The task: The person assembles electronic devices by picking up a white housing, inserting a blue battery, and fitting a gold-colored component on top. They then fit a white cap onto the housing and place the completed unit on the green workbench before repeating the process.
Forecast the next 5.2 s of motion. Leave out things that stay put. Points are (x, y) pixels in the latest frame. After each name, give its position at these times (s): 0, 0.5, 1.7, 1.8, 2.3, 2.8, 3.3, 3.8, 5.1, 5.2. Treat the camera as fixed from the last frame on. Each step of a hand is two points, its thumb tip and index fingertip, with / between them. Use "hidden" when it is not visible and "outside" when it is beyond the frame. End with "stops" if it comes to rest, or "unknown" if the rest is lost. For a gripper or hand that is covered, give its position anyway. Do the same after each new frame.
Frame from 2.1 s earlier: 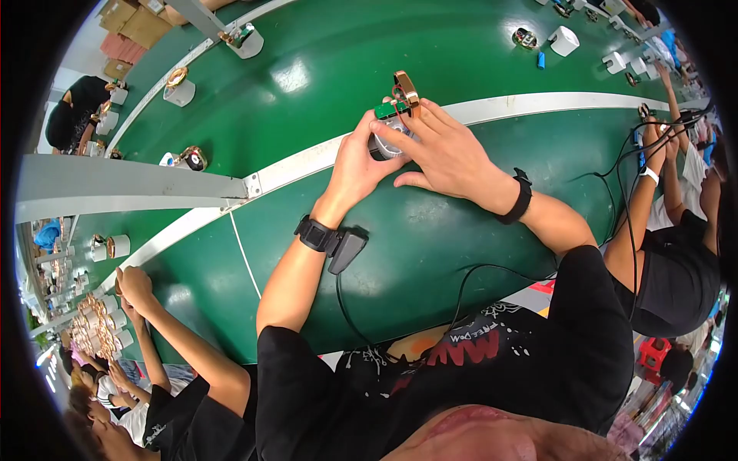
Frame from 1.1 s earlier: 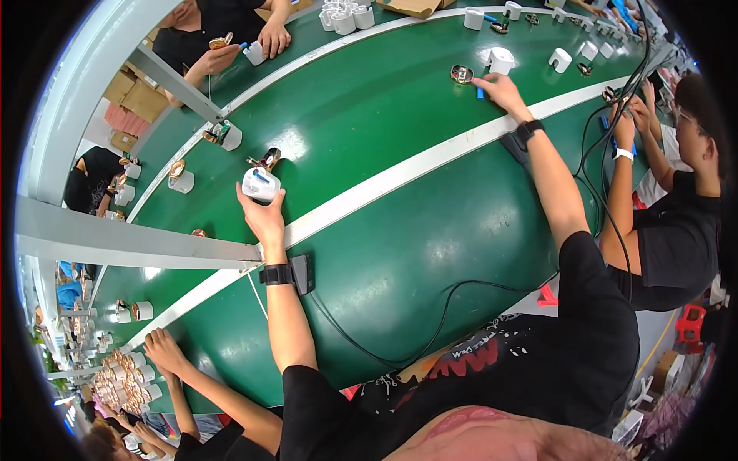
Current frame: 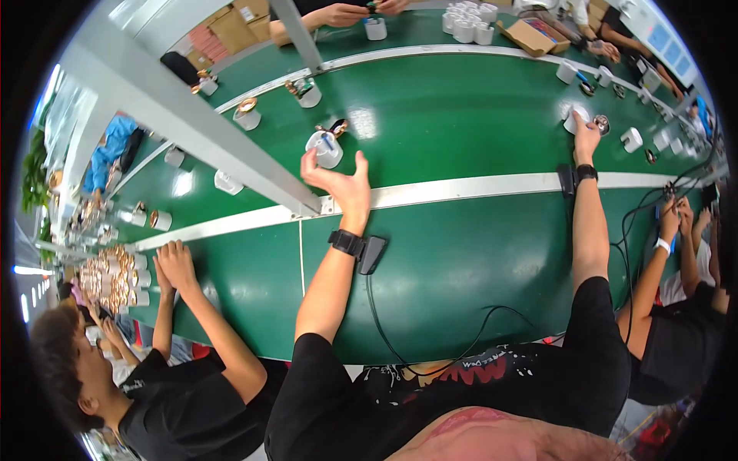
white plastic housing: (574, 119) (459, 162) (461, 183) (463, 184) (470, 180) (476, 180) (392, 140) (364, 144) stops
gold component with wired blue battery: (600, 124) (475, 182) (484, 179) (479, 185) (485, 158) (487, 159) (401, 124) (377, 133) stops
white plastic housing: (631, 139) (631, 139) (631, 139) (631, 139) (631, 139) (631, 139) (631, 139) (620, 138) (499, 172) (499, 170)
left hand: (357, 155)/(310, 149) (460, 195)/(441, 142) (460, 210)/(461, 160) (461, 210)/(463, 159) (463, 208)/(465, 158) (466, 202)/(465, 159) (376, 151)/(356, 129) (371, 155)/(326, 139) (480, 217)/(469, 173) (479, 215)/(466, 172)
right hand: (569, 112)/(579, 119) (471, 147)/(452, 147) (480, 174)/(475, 171) (479, 178)/(474, 174) (475, 181)/(471, 172) (475, 178)/(472, 166) (573, 141)/(581, 135) (597, 145)/(611, 139) (488, 218)/(484, 196) (488, 219)/(484, 199)

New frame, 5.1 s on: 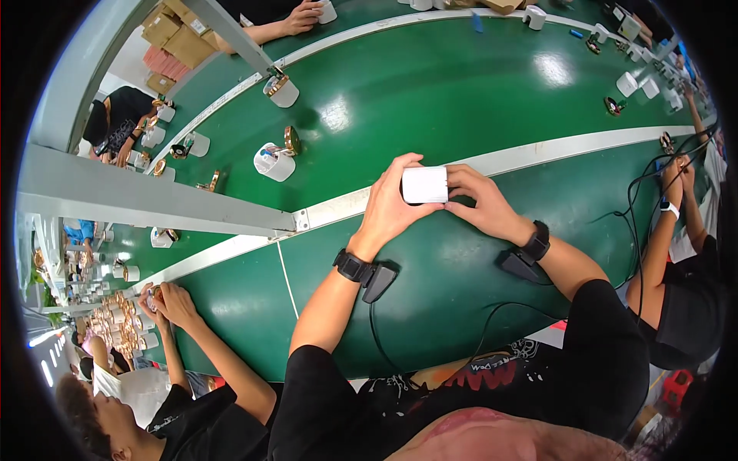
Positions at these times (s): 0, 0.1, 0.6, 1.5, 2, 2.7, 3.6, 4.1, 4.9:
left hand: (438, 205)/(417, 156) (437, 204)/(414, 155) (431, 201)/(410, 157) (426, 206)/(418, 169) (425, 205)/(430, 172) (430, 212)/(434, 175) (430, 211)/(421, 168) stops

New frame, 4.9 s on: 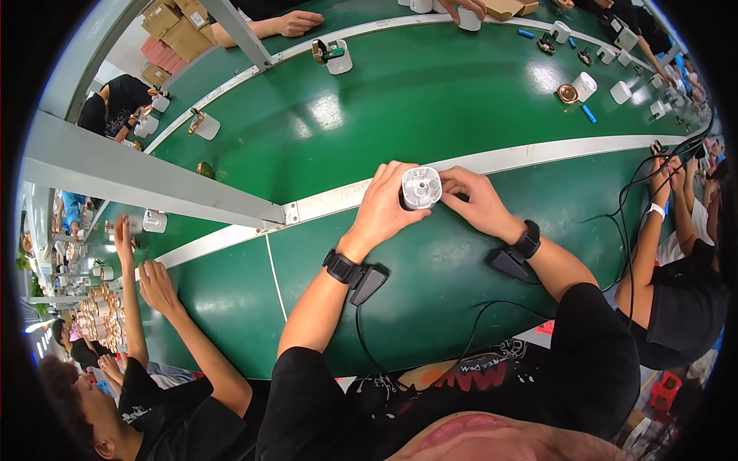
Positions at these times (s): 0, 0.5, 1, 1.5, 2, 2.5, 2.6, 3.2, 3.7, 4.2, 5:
left hand: (425, 212)/(419, 172) (424, 212)/(419, 171) (426, 214)/(419, 159) (170, 298)/(150, 267) (150, 265)/(156, 261) (136, 281)/(138, 282) (137, 277)/(140, 286) (133, 312)/(138, 318) (135, 298)/(139, 301) (134, 293)/(131, 289) (241, 362)/(202, 356)
right hand: (442, 196)/(434, 179) (442, 196)/(435, 180) (442, 195)/(434, 179) (433, 196)/(425, 179) (433, 194)/(425, 183) (429, 195)/(423, 185) (431, 198)/(423, 187) (428, 196)/(420, 185) (429, 195)/(421, 184) (426, 197)/(419, 187) (517, 106)/(521, 98)

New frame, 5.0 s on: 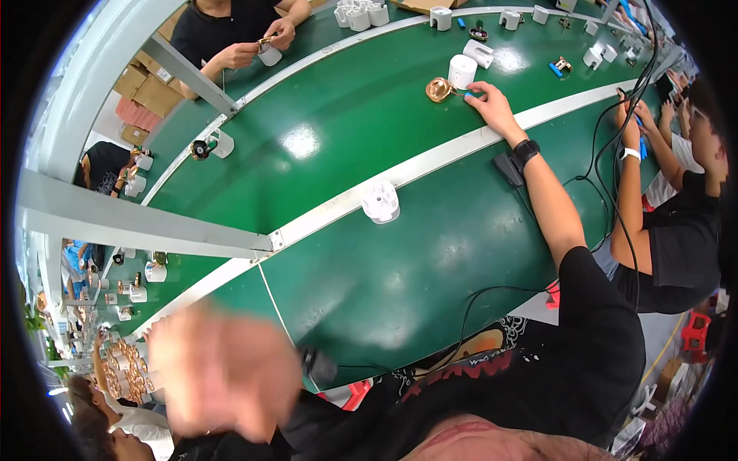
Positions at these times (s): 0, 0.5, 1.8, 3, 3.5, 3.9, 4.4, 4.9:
white plastic housing: (379, 202) (384, 196) (377, 190) (386, 187) (384, 191) (381, 194) (377, 181) (384, 186)
gold component with wired blue battery: (438, 90) (437, 96) (424, 155) (427, 147) (418, 153) (409, 153) (449, 112) (408, 192)
left hand: (240, 359)/(205, 353) (404, 211)/(369, 171) (395, 219)/(376, 155) (411, 220)/(385, 155) (406, 222)/(383, 159) (405, 219)/(380, 159) (398, 196)/(372, 164) (400, 197)/(379, 166)
right hand: (467, 96)/(469, 87) (453, 113)/(452, 113) (419, 146)/(419, 128) (426, 139)/(432, 127) (425, 138)/(436, 133) (421, 138)/(437, 135) (416, 129)/(406, 138) (405, 167)/(409, 157)

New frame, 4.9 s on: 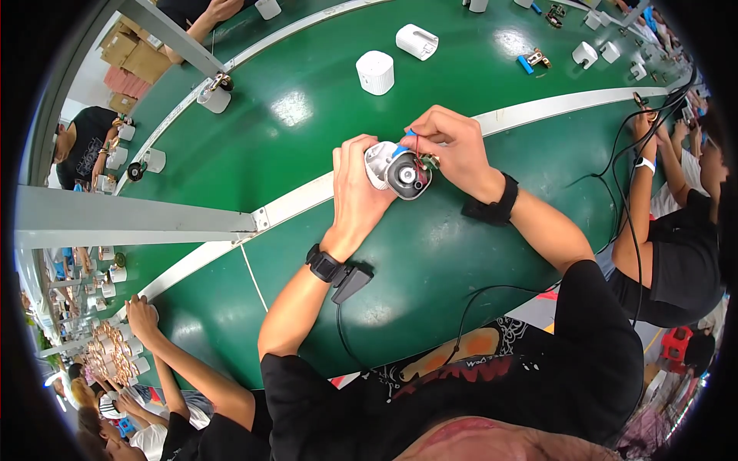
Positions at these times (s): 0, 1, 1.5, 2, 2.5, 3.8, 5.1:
white plastic housing: (382, 164) (375, 160) (380, 159) (384, 163) (379, 167) (229, 161) (194, 192)
gold component with wired blue battery: (409, 174) (389, 142) (399, 130) (404, 135) (383, 140) (199, 153) (163, 187)
white plastic housing: (375, 73) (375, 73) (375, 73) (375, 73) (375, 73) (375, 73) (364, 141)
gold component with wired blue battery: (536, 59) (536, 59) (536, 59) (536, 59) (536, 59) (474, 64) (451, 94)
left hand: (399, 175)/(377, 141) (385, 169)/(366, 136) (390, 177)/(372, 140) (389, 175)/(372, 141) (393, 177)/(371, 143) (247, 156)/(209, 167) (387, 156)/(346, 117)
right hand: (408, 144)/(414, 133) (421, 135)/(416, 135) (417, 134)/(414, 131) (419, 141)/(418, 139) (402, 154)/(402, 151) (463, 77)/(471, 79) (417, 111)/(405, 99)

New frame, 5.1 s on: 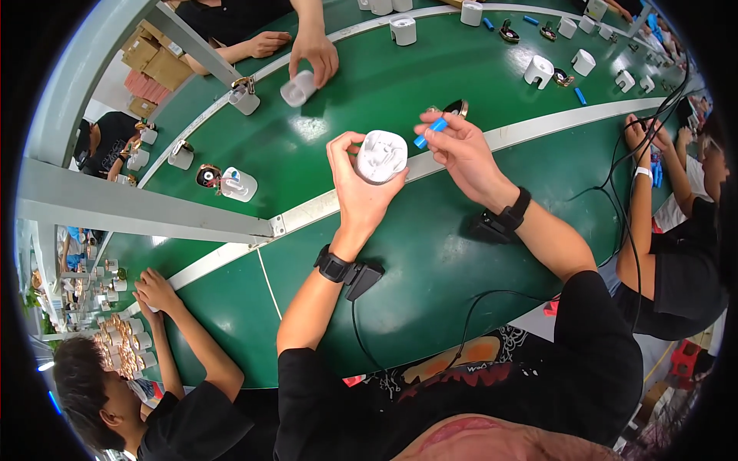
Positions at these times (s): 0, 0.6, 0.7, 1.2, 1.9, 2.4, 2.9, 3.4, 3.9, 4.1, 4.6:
white plastic housing: (382, 157) (395, 163) (400, 165) (399, 169) (403, 169) (271, 154) (252, 168) stops
gold component with wired blue battery: (454, 112) (460, 99) (480, 111) (425, 180) (442, 173) (275, 121) (277, 148) stops
white plastic housing: (539, 71) (539, 71) (539, 71) (539, 71) (539, 71) (539, 71) (539, 71) (539, 71) (501, 68) (470, 95) (422, 139)
gold component with wired blue battery: (563, 78) (563, 78) (563, 78) (563, 78) (563, 78) (563, 78) (563, 78) (542, 69) (578, 97) (568, 99) (508, 107)
left hand: (403, 171)/(366, 135) (412, 175)/(379, 134) (419, 177)/(386, 137) (415, 175)/(391, 140) (435, 174)/(413, 133) (287, 145)/(255, 146) (295, 155)/(239, 151) (468, 103)/(439, 61) (499, 91)/(493, 58) (458, 113)/(438, 85) (421, 168)/(398, 125)
right hand: (428, 129)/(418, 119) (426, 144)/(420, 124) (423, 152)/(423, 130) (430, 163)/(417, 148) (444, 157)/(431, 148) (487, 97)/(480, 83) (549, 95)/(553, 87) (535, 62)/(525, 61) (520, 84)/(519, 81) (507, 85)/(507, 81) (443, 127)/(442, 114)

